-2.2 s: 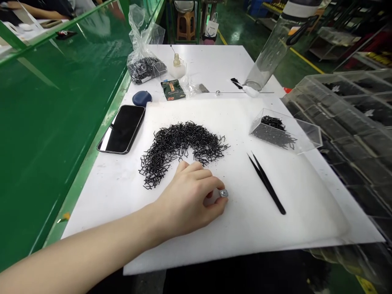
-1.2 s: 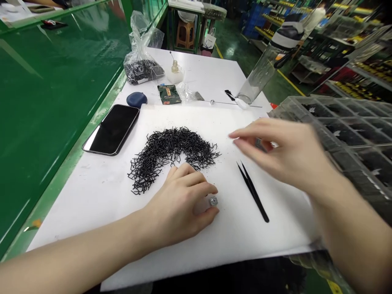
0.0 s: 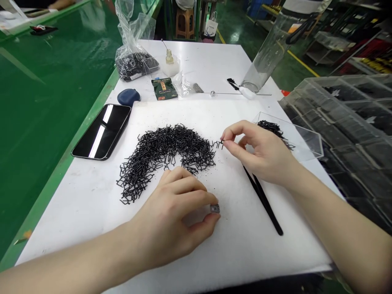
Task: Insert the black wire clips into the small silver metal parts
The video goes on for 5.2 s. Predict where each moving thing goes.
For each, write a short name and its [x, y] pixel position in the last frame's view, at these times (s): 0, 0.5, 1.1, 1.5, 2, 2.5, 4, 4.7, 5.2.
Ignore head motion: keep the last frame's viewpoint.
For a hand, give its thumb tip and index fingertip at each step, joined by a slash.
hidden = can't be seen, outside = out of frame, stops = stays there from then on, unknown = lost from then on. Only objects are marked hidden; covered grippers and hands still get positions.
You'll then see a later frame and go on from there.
small silver metal block: [214, 208] [214, 206] [215, 207] [215, 208] [215, 202] [209, 193] [202, 171] [204, 173] [205, 173]
black wire clip: [220, 143] [218, 143] [218, 141] [220, 135] [237, 132] hidden [222, 166] [216, 172] [217, 174]
left hand: [213, 208]/[220, 209] [210, 208]/[221, 206] [213, 209]/[222, 207] [212, 210]/[222, 209] [210, 209]/[223, 200] [214, 211]/[223, 189] [211, 180]/[205, 165] [214, 181]/[207, 166] [215, 181]/[207, 167]
right hand: [227, 144]/[226, 146] [223, 145]/[214, 141] [217, 148]/[216, 137] [219, 139]/[217, 138] [231, 137]/[231, 142] [236, 161]/[233, 177] [224, 171]/[229, 166] [220, 176]/[240, 160] [223, 177]/[241, 160]

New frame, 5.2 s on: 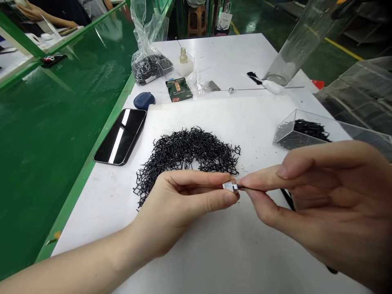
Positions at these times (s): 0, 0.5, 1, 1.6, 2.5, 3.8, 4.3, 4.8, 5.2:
small silver metal block: [231, 187] [232, 189] [232, 191] [233, 195] [232, 195] [226, 185] [231, 206] [235, 223] [235, 223]
black wire clip: [246, 189] [247, 190] [248, 192] [251, 196] [250, 195] [272, 174] [272, 169] [267, 175] [266, 176]
left hand: [245, 199]/[234, 180] [244, 200]/[235, 183] [248, 202]/[235, 183] [247, 212]/[234, 191] [248, 211]/[234, 190] [241, 199]/[236, 176] [238, 229]/[252, 239] [246, 239]/[255, 179] [241, 245]/[274, 184]
right hand: [254, 192]/[284, 176] [251, 194]/[282, 183] [251, 196]/[283, 187] [251, 197]/[280, 196] [249, 199]/[279, 193] [259, 183]/[308, 163] [264, 174]/[307, 153] [258, 177]/[296, 154] [260, 178]/[288, 152]

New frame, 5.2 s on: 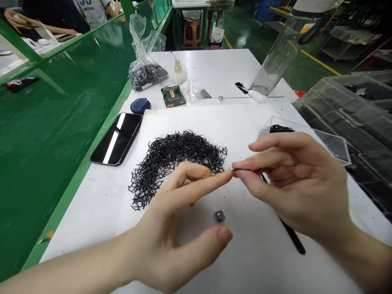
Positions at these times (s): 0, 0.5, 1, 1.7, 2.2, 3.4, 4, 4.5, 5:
small silver metal block: [220, 216] [220, 216] [220, 216] [220, 216] [220, 216] [220, 216] [230, 216] [223, 212] [217, 209]
black wire clip: [241, 170] [241, 175] [223, 192] [220, 191] [220, 195] [312, 112] hidden hidden hidden
black tweezers: [284, 224] [284, 224] [284, 224] [284, 224] [284, 224] [284, 224] [292, 214] [298, 195] [259, 155]
left hand: [222, 228]/[243, 174] [210, 206]/[248, 180] [220, 199]/[232, 187] [224, 200]/[227, 194] [227, 202]/[224, 196] [212, 217]/[240, 212] [210, 214]/[233, 212] [214, 217]/[238, 223] [214, 213]/[229, 212]
right hand: [239, 173]/[254, 149] [236, 177]/[253, 163] [221, 192]/[232, 171] [215, 210]/[225, 190] [218, 217]/[228, 191] [314, 119]/[314, 115] [264, 199]/[271, 189] [264, 170]/[266, 166] [235, 166]/[234, 164]

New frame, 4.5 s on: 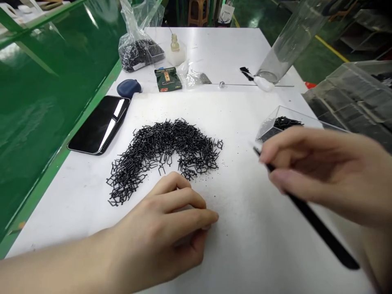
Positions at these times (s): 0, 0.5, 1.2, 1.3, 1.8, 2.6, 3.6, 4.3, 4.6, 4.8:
black tweezers: hidden hidden [229, 151] [231, 153] [225, 156] [225, 157] stops
left hand: [199, 218]/[226, 228] [199, 214]/[216, 214] [202, 217]/[217, 213] [202, 216]/[218, 212] [205, 216]/[218, 212] [209, 217]/[207, 222] [208, 215]/[212, 221] [207, 216]/[211, 222] [208, 219]/[211, 223] [207, 214]/[208, 217]
right hand: [261, 168]/[265, 165] [227, 162]/[227, 160] [222, 176]/[222, 169] [223, 178]/[221, 170] [224, 179]/[221, 174] [223, 177]/[220, 176] [219, 175]/[218, 171] [222, 176]/[222, 172] [220, 173]/[221, 169] [224, 171]/[223, 167]

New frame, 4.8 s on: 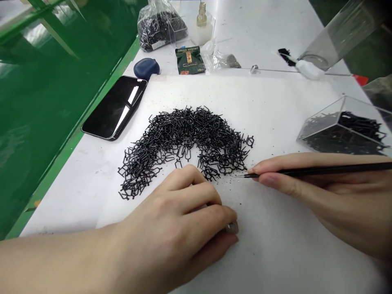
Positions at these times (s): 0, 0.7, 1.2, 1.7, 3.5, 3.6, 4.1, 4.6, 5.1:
small silver metal block: [232, 227] [229, 218] [230, 218] [229, 219] [230, 219] [230, 219] [230, 216] stops
black tweezers: [322, 170] [315, 207] [314, 208] [312, 210] [321, 182] [321, 181] [325, 180] [310, 204] [309, 202]
left hand: [232, 225]/[230, 227] [233, 221]/[225, 220] [233, 220]/[228, 221] [232, 223]/[225, 223] [231, 217]/[227, 219] [230, 217]/[227, 219] [229, 217]/[228, 215] [232, 219]/[226, 217] [230, 218]/[227, 219]
right hand: [255, 175]/[256, 170] [250, 221]/[247, 223] [252, 223]/[249, 222] [256, 225]/[248, 220] [251, 181]/[253, 175] unknown

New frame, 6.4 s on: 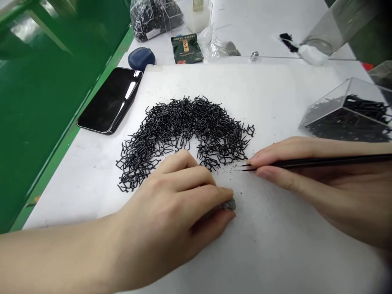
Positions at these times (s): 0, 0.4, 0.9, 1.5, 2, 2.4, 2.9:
black tweezers: [320, 162] [314, 166] [317, 168] [322, 164] [330, 175] [318, 189] [325, 192]
right hand: [255, 168]/[255, 166] [251, 173]/[251, 174] [241, 180]/[237, 159] [252, 173]/[254, 174] [262, 193]/[263, 193] [255, 207]/[253, 206] [252, 206]/[252, 208]

